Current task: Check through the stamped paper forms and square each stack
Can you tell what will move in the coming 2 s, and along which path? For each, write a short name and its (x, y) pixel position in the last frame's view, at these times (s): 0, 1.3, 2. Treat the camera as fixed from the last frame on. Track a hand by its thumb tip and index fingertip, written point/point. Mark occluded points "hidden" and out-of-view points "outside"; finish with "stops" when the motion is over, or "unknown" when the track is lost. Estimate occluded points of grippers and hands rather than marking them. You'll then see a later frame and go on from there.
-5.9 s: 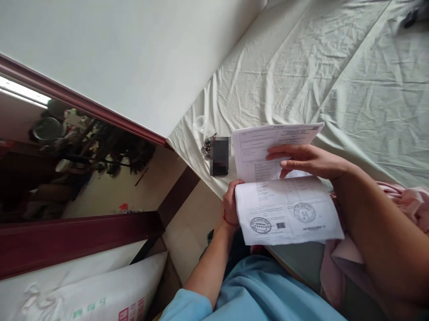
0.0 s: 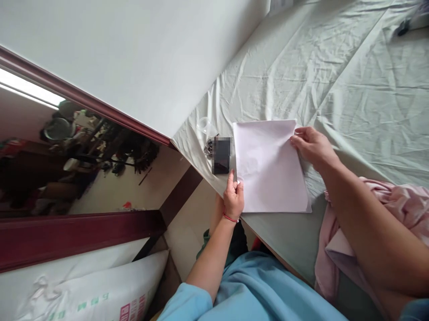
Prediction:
stack of stamped white paper forms: (269, 167) (266, 167) (269, 193)
left hand: (242, 181)/(232, 168) (237, 182)/(228, 168) (229, 172)/(231, 172)
right hand: (290, 137)/(293, 134) (285, 137)/(291, 133) (270, 157)/(279, 157)

